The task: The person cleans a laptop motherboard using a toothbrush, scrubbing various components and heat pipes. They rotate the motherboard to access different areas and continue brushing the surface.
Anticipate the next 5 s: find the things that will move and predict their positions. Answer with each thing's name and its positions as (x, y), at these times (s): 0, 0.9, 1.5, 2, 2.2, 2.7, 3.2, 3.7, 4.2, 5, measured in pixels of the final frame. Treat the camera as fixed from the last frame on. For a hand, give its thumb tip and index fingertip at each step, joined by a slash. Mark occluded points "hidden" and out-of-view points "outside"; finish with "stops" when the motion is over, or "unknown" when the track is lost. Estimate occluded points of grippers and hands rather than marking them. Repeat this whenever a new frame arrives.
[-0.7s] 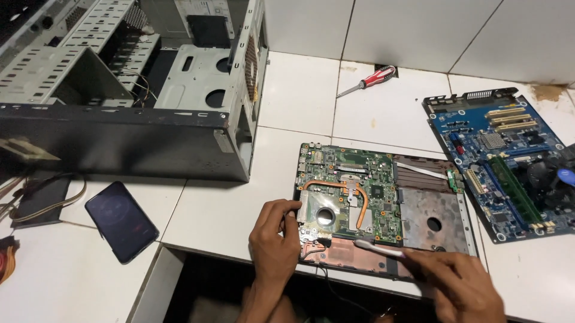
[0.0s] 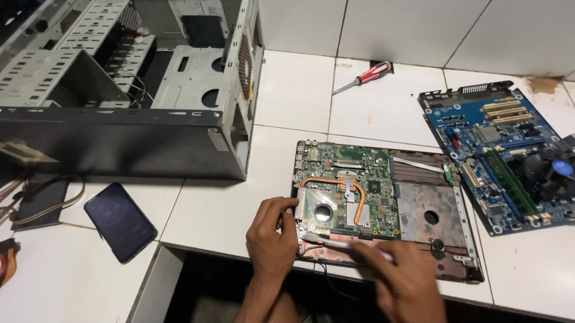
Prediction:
white and purple toothbrush: (346, 245) (411, 256) (424, 232) (401, 231) (399, 207) (396, 200) (386, 180) (363, 183) (336, 166) (359, 212)
left hand: (285, 211)/(298, 203) (309, 213)/(302, 201) (306, 213)/(303, 201) stops
right hand: (378, 274)/(358, 242) (443, 285)/(424, 253) (453, 261)/(439, 233) (407, 261)/(408, 229) (401, 246)/(404, 217) (395, 226)/(398, 203) (387, 204)/(388, 183) (363, 200)/(362, 187) (335, 185)/(338, 177) (366, 243)/(363, 213)

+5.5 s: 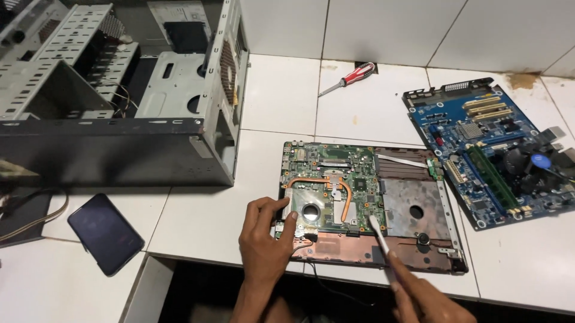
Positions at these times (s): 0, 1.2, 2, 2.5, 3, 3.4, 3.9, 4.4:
white and purple toothbrush: (385, 249) (392, 246) (386, 246) (383, 243) (379, 237) (396, 234) (378, 208) (378, 196)
right hand: (398, 281)/(387, 246) (416, 268)/(406, 245) (409, 259)/(410, 240) (404, 252)/(406, 239) (401, 254)/(394, 235) (387, 287)/(400, 235) (379, 246)/(379, 217) (378, 221)/(378, 197)

